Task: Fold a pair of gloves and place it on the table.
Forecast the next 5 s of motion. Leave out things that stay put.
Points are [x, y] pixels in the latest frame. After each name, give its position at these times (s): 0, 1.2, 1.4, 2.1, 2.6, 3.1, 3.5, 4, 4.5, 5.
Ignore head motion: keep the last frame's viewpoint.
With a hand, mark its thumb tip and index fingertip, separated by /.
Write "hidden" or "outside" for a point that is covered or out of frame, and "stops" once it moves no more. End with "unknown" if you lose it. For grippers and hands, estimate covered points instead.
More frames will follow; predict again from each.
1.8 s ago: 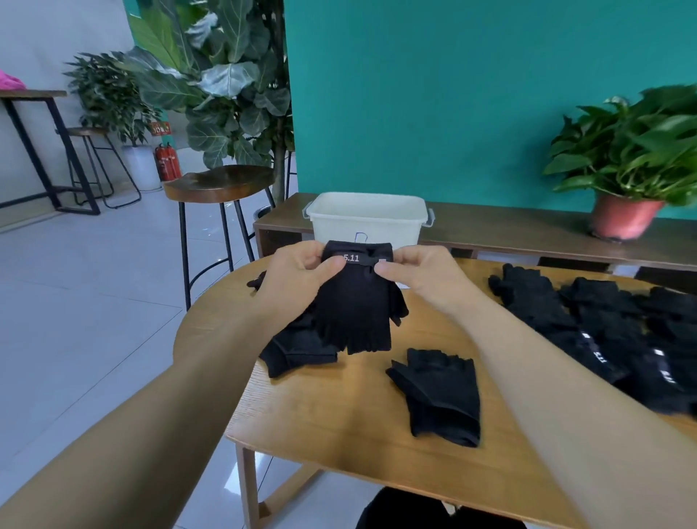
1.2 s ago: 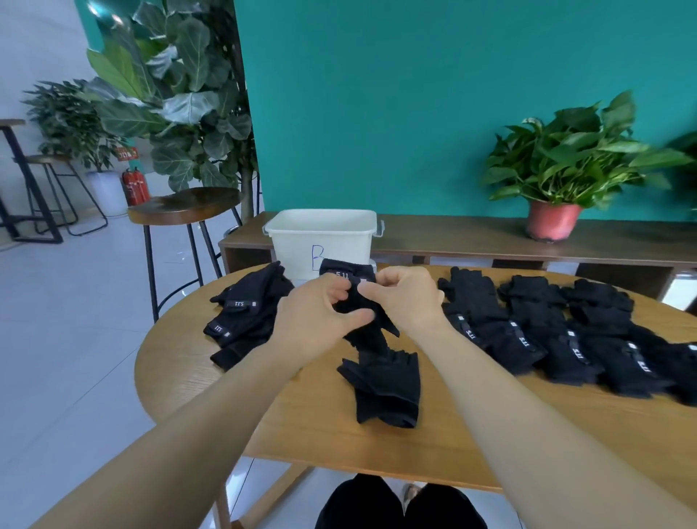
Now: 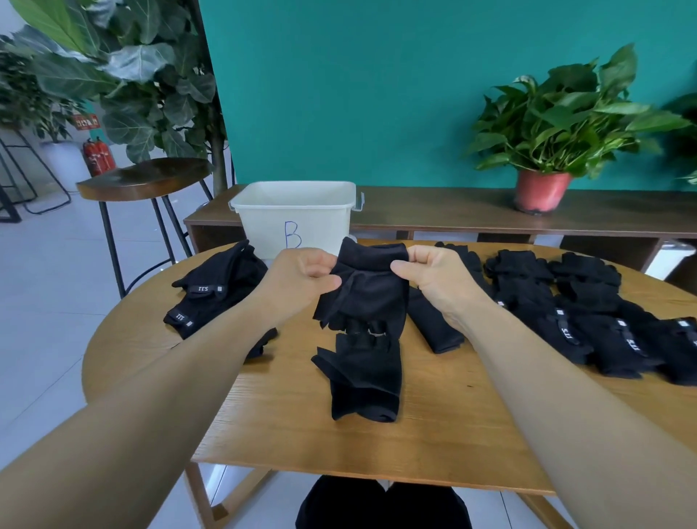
black fingerless glove: [366, 288] [361, 353] [360, 358] [356, 364] [357, 361] [363, 369] [366, 373] [380, 382] [376, 353] [374, 352]
black fingerless glove: [364, 374] [364, 374] [364, 374] [364, 374] [364, 374] [364, 374] [368, 417] [378, 413] [376, 359] [374, 356]
left hand: [335, 278]/[338, 261] [319, 380]/[336, 370] [318, 382]/[336, 376] [344, 347]/[352, 315] [349, 365]/[336, 327] [355, 431]/[353, 391] [344, 409]/[350, 397] [350, 414]/[354, 389] [346, 341]/[343, 364] [347, 349]/[346, 333]
right hand: [392, 265]/[386, 268] [387, 384]/[375, 371] [392, 391]/[376, 372] [358, 354]/[361, 324] [365, 362]/[379, 331] [384, 405]/[385, 366] [381, 432]/[377, 378] [388, 423]/[390, 390] [401, 345]/[404, 366] [406, 342]/[411, 326]

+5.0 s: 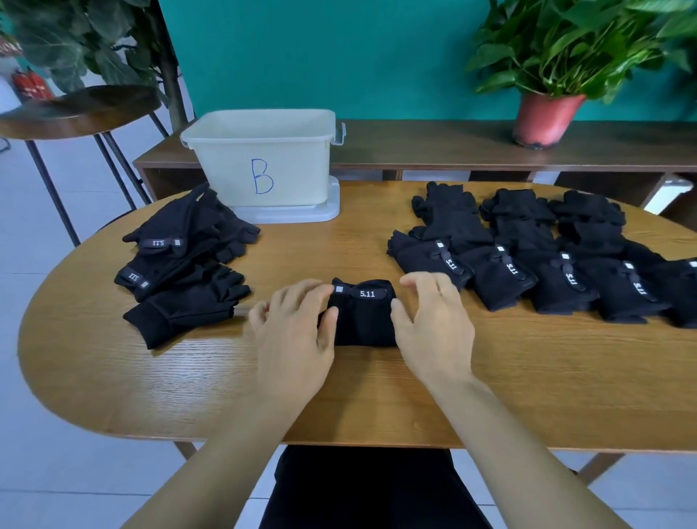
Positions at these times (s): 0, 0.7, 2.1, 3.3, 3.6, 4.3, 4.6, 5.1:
black fingerless glove: [363, 312] [427, 345] [696, 353] [644, 336] stops
black fingerless glove: [363, 319] [427, 348] [696, 355] [644, 336] stops
black fingerless glove: [187, 304] [187, 304] [187, 304] [187, 304] [187, 304] [243, 311] [318, 329] [328, 339]
left hand: [330, 307]/[329, 289] [406, 410]/[398, 362] [631, 354]/[675, 317] [288, 323]/[285, 280] [161, 315]/[173, 274] [201, 333]/[226, 309] [295, 358]/[306, 358] [330, 342]/[306, 304]
right hand: [398, 296]/[403, 278] [451, 377]/[449, 350] [685, 387]/outside [324, 320]/[334, 274] [217, 316]/[225, 278] [299, 345]/[274, 327] [379, 349]/[349, 326] [324, 330]/[330, 297]

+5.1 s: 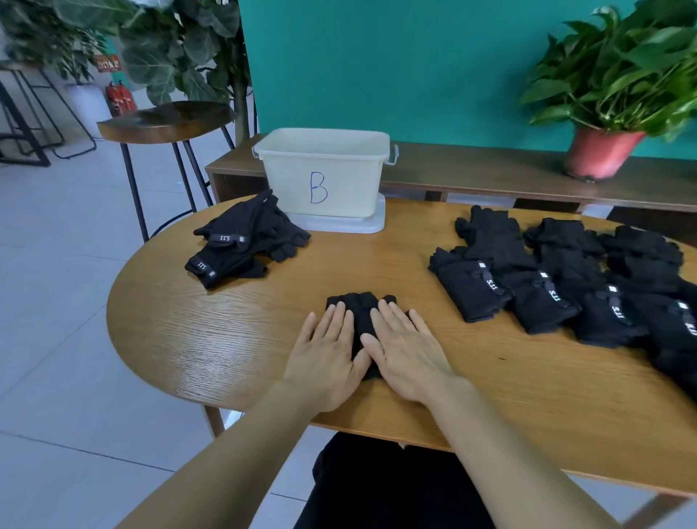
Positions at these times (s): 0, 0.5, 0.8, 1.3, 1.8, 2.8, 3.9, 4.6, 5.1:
black fingerless glove: [240, 221] [240, 221] [240, 221] [240, 221] [237, 213] [290, 258] [361, 262] [370, 275] [370, 283]
left hand: [370, 342]/[350, 306] [361, 345]/[356, 305] [315, 319]/[312, 281] [223, 250]/[223, 223] [229, 239]/[230, 216] [277, 223]/[281, 222] [329, 229]/[316, 215] [360, 250]/[373, 248] [358, 262]/[367, 261]
right hand: [366, 331]/[372, 302] [378, 342]/[396, 313] [354, 311]/[358, 286] [256, 247]/[253, 223] [243, 236]/[231, 220] [315, 218]/[306, 227] [390, 237]/[430, 252] [403, 248]/[415, 222] [389, 257]/[391, 261]

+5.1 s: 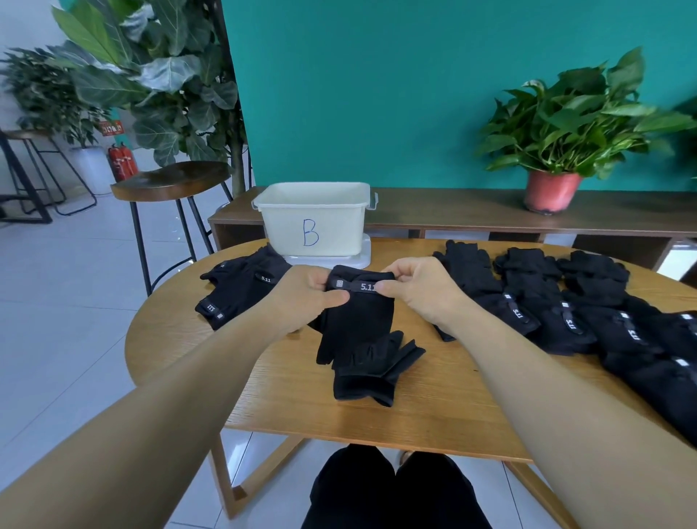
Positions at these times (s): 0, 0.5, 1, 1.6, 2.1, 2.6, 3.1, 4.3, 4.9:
black fingerless glove: [372, 370] [372, 370] [372, 370] [372, 370] [372, 370] [372, 370] [372, 370] [372, 370] [370, 389]
black fingerless glove: [355, 309] [346, 285] [365, 286] [372, 287] [369, 335] [364, 350] [364, 351] [365, 353] [368, 361]
left hand: [345, 292]/[352, 291] [359, 288]/[348, 283] [352, 269]/[354, 271] [352, 274]/[350, 277] [343, 345]/[350, 338] [333, 375]/[341, 364] [321, 332]/[334, 310] [344, 395]/[345, 384] [355, 400]/[357, 378]
right hand: [370, 287]/[371, 290] [347, 273]/[341, 275] [388, 278]/[380, 273] [389, 280]/[386, 282] [399, 350]/[392, 347] [403, 361]/[395, 372] [401, 329]/[391, 310] [390, 406]/[383, 354] [387, 385]/[387, 361]

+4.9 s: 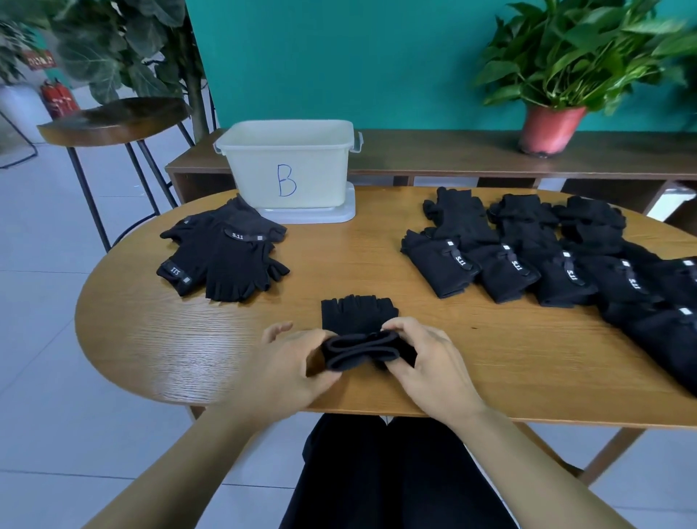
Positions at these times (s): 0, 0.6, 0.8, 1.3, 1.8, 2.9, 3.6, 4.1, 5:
black fingerless glove: [363, 354] [359, 305] [359, 305] [357, 306] [478, 335] [615, 316] [597, 328] stops
black fingerless glove: [359, 325] [359, 301] [359, 301] [356, 304] [476, 332] [613, 314] [597, 328] stops
left hand: [347, 368]/[348, 344] [336, 296]/[328, 283] [335, 296]/[319, 290] [355, 329]/[333, 293] [474, 361]/[455, 314] [563, 322]/[564, 294] [378, 313]/[369, 276] [235, 265]/[236, 243] [228, 213]/[229, 214]
right hand: [382, 349]/[381, 324] [383, 287]/[392, 285] [380, 291]/[393, 287] [380, 318]/[362, 293] [487, 377]/[484, 347] [581, 341]/[599, 324] [415, 317]/[423, 292] [300, 292]/[304, 269] [264, 230]/[267, 221]

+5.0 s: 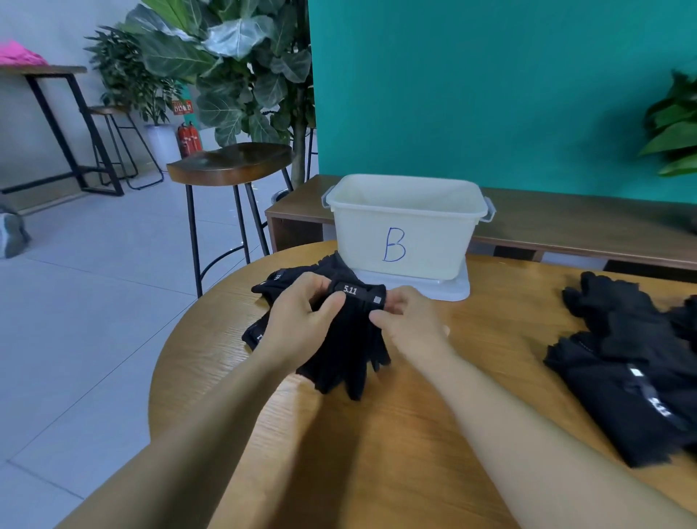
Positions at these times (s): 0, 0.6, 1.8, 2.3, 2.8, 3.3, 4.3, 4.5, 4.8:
black fingerless glove: [351, 338] [494, 409] outside [516, 515] stops
black fingerless glove: [265, 327] [265, 327] [265, 327] [265, 327] [265, 327] [265, 327] [300, 359] [317, 395] [327, 413]
left hand: [338, 290]/[338, 290] [474, 351]/[485, 340] [523, 487]/[486, 418] outside/[466, 424] [413, 488]/[380, 389] [288, 377]/[281, 334] [270, 372]/[276, 346] [288, 440]/[299, 393] [300, 461]/[317, 402]
right hand: [372, 311]/[377, 300] [525, 371]/[522, 368] [546, 502]/[528, 447] outside/[524, 441] [517, 483]/[510, 410] [393, 400]/[398, 353] [321, 388]/[300, 366] [360, 422]/[322, 393] [396, 442]/[358, 397]

